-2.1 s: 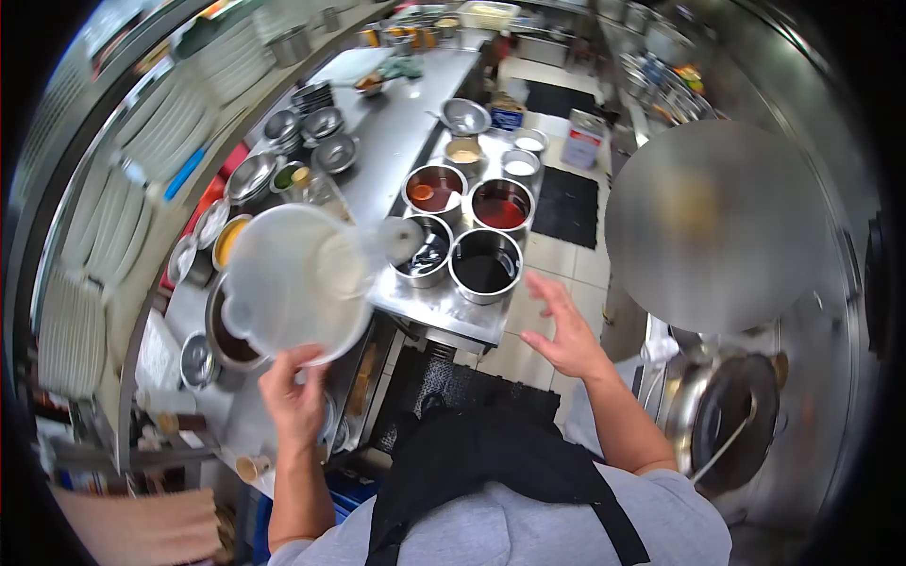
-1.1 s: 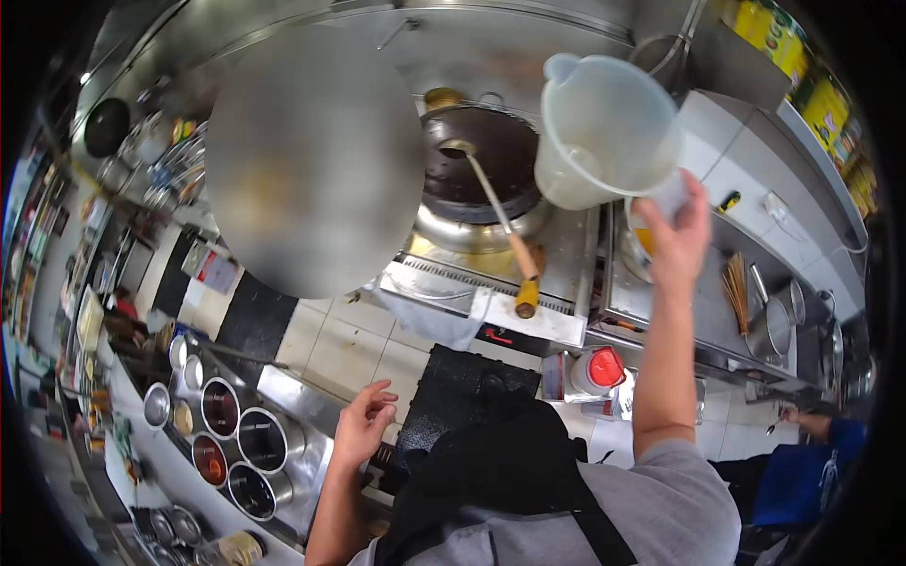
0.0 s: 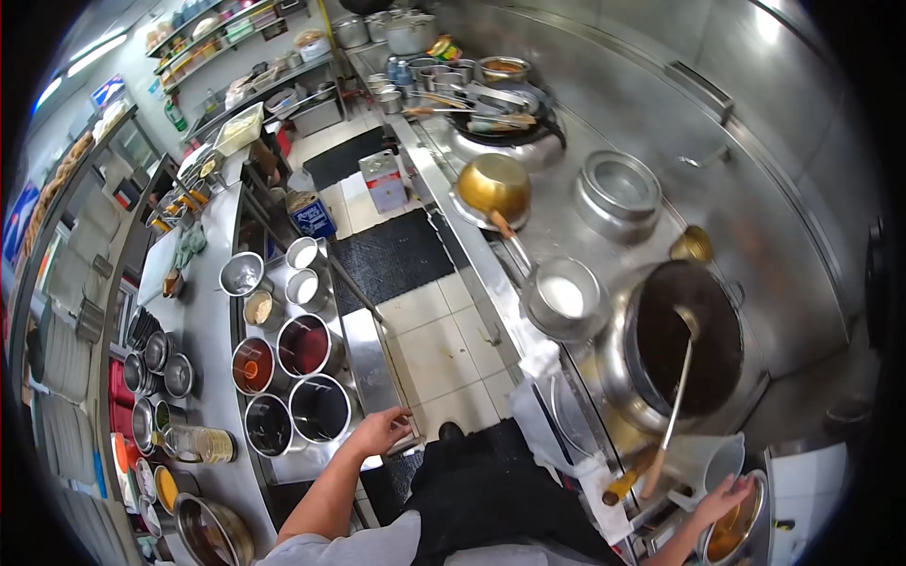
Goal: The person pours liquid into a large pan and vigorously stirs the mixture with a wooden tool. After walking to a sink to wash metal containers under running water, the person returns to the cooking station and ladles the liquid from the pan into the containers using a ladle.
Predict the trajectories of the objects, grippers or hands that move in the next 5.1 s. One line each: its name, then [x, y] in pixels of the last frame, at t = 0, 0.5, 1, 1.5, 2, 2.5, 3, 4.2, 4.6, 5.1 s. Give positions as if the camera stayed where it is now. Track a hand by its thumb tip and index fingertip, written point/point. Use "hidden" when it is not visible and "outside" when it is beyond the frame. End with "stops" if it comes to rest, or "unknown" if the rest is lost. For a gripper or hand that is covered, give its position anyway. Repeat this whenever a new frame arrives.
left hand: [410, 429]/[410, 415] [350, 347]/[350, 334] [347, 251]/[347, 247] [316, 209]/[318, 205] [266, 187]/[266, 186] [282, 181]/[276, 184] [311, 215]/[306, 220] [333, 213]/[335, 218] [334, 210]/[335, 215] [324, 211]/[324, 215]
right hand: [730, 474]/[747, 470] [533, 328]/[533, 303] [452, 193]/[445, 182] [370, 163]/[363, 160] [320, 134]/[314, 137] [271, 156]/[266, 163] [241, 192]/[229, 200] stops

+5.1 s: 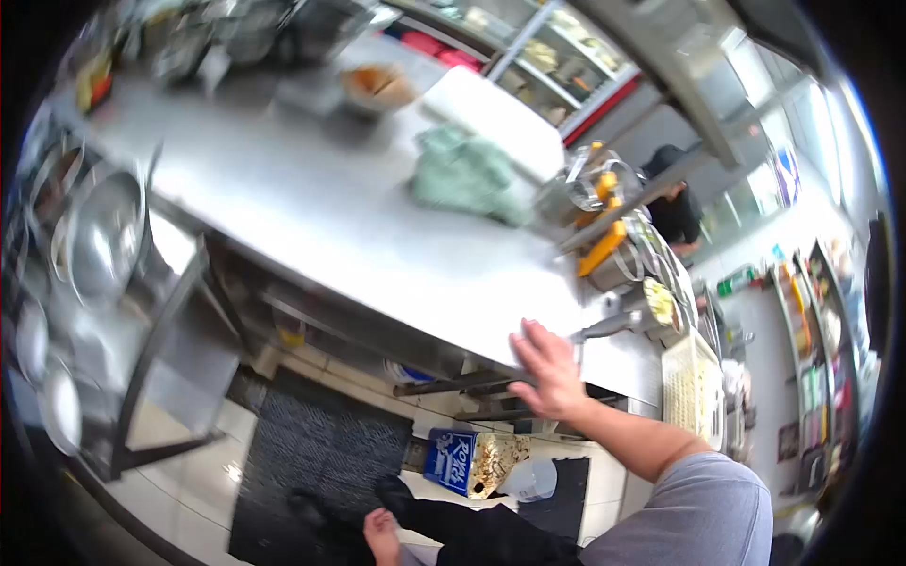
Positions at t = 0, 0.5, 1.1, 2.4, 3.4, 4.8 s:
left hand: [389, 517]/[384, 510] [455, 482]/[449, 464] [708, 515]/[704, 510] [711, 416]/[710, 410] [714, 380]/[711, 371] [698, 279]/[693, 275]
right hand: [515, 387]/[517, 335] outside/[573, 551] outside [710, 506]/[707, 504] [739, 403]/[736, 399] [715, 315]/[714, 312]

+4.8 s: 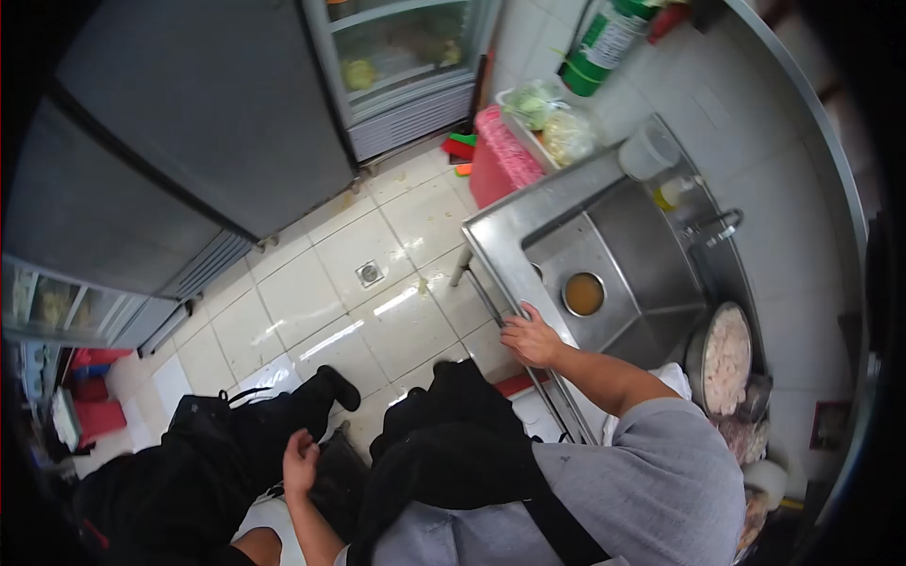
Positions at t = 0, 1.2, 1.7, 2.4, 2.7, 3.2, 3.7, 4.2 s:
cylindrical steel container: hidden hidden [268, 497] [242, 445] [257, 470] [267, 483] [261, 454] [280, 390]
cylindrical steel container: hidden hidden hidden hidden hidden hidden [279, 478] [297, 436]
left hand: [316, 449]/[307, 432] [257, 421]/[253, 416] [261, 471]/[271, 466] [261, 452]/[268, 461] [269, 477]/[272, 478] [286, 485]/[291, 491] [267, 451]/[269, 455] [300, 368]/[304, 373]
right hand: [516, 348]/[509, 343] [149, 136]/[144, 134] [168, 193]/[167, 192] [210, 444]/[212, 444] [236, 473]/[233, 471] [240, 491]/[244, 496] [239, 469]/[257, 465] [286, 444]/[288, 452]

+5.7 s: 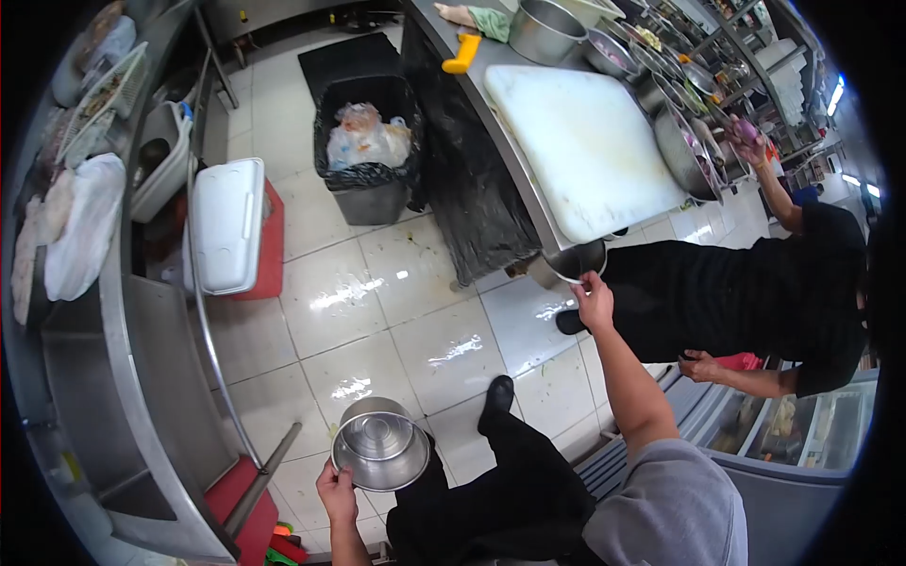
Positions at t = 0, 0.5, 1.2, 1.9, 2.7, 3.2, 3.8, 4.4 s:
cylindrical steel container: [379, 444] [230, 467] [52, 394] [72, 380] [70, 424] [67, 415] [61, 400] [68, 402]
left hand: [345, 467]/[346, 468] [215, 490]/[218, 501] unknown
right hand: [572, 287]/[581, 283] [340, 453]/[298, 408] [58, 392]/[53, 376] [76, 390]/[76, 375] [76, 432]/[80, 431] [77, 450]/[75, 446] [78, 411]/[78, 414] [43, 379]/[51, 390]

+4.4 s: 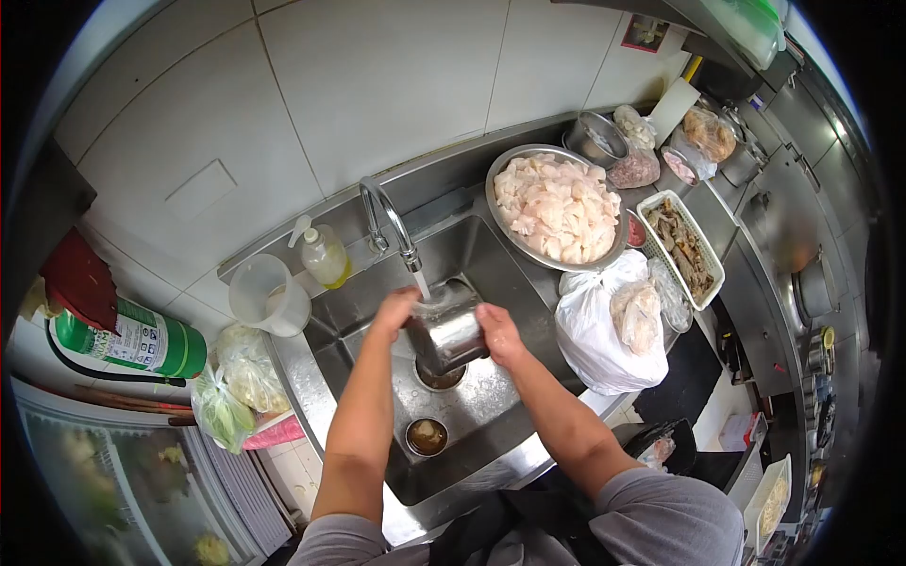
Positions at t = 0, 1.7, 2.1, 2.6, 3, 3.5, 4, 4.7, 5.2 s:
cylindrical steel container: [447, 327] [728, 450] [751, 464] [783, 440] [793, 455] [807, 466] [808, 498] [809, 512] hidden
left hand: [417, 284]/[420, 291] [744, 319]/[743, 307] [747, 306]/[747, 301] [779, 316]/[780, 316] [813, 379]/[810, 381] [779, 366]/[776, 365] [799, 414]/[797, 414] [814, 473]/[811, 473] unknown
right hand: [476, 305]/[463, 313] [749, 469]/[746, 465] [762, 490]/[761, 483] [793, 460]/[793, 452] [805, 470]/[803, 468] [814, 478]/[814, 473] unknown

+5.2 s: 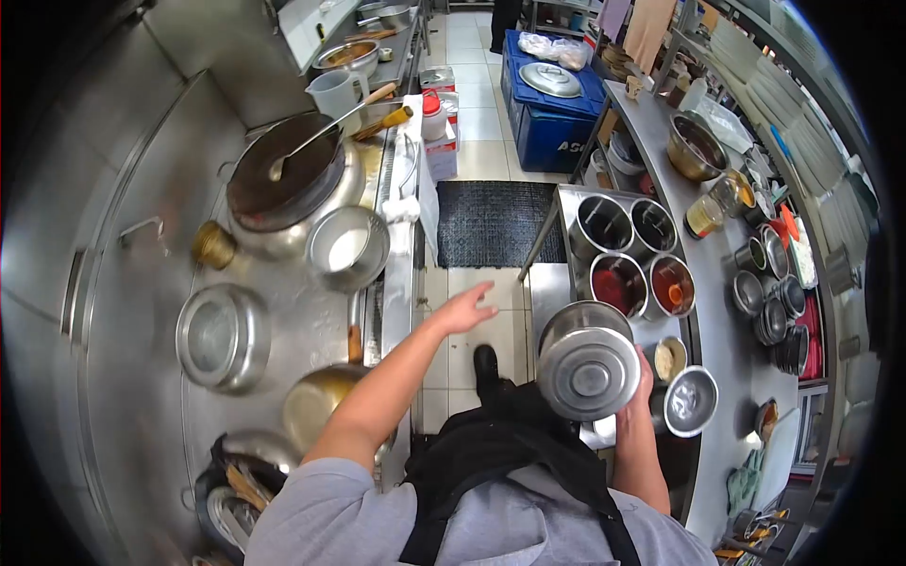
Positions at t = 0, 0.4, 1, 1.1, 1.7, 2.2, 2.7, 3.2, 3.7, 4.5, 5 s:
cylindrical steel container: [587, 361] [549, 146] [517, 70] [508, 61] [429, 50] [376, 103] [257, 256] [273, 264] stops
long metal ladle with wooden handle: [327, 130] [327, 130] [327, 130] [327, 130] [327, 130] [327, 130] [312, 140] [322, 120] [314, 97] [319, 77] [313, 88]
folded white cloth: [401, 211] [401, 211] [401, 211] [401, 211] [401, 211] [401, 211] [401, 211] [401, 211] [401, 211] [390, 204] [385, 186]
left hand: [494, 315]/[490, 288] [467, 174]/[445, 164] [445, 140]/[424, 146] [445, 132]/[427, 136] [422, 63]/[427, 68] [382, 125]/[388, 123] [265, 275]/[270, 273] [273, 262]/[271, 273] [397, 204]/[390, 217] [396, 195]/[382, 211] [388, 174]/[376, 186]
right hand: [636, 343]/[619, 340] [594, 134]/[581, 135] [543, 57]/[540, 63] [532, 49]/[529, 54] [438, 44]/[437, 41] [379, 62]/[367, 65] [356, 105]/[330, 109] [340, 98]/[327, 107] [325, 64]/[320, 79] [330, 45]/[325, 59] [323, 56]/[319, 68]

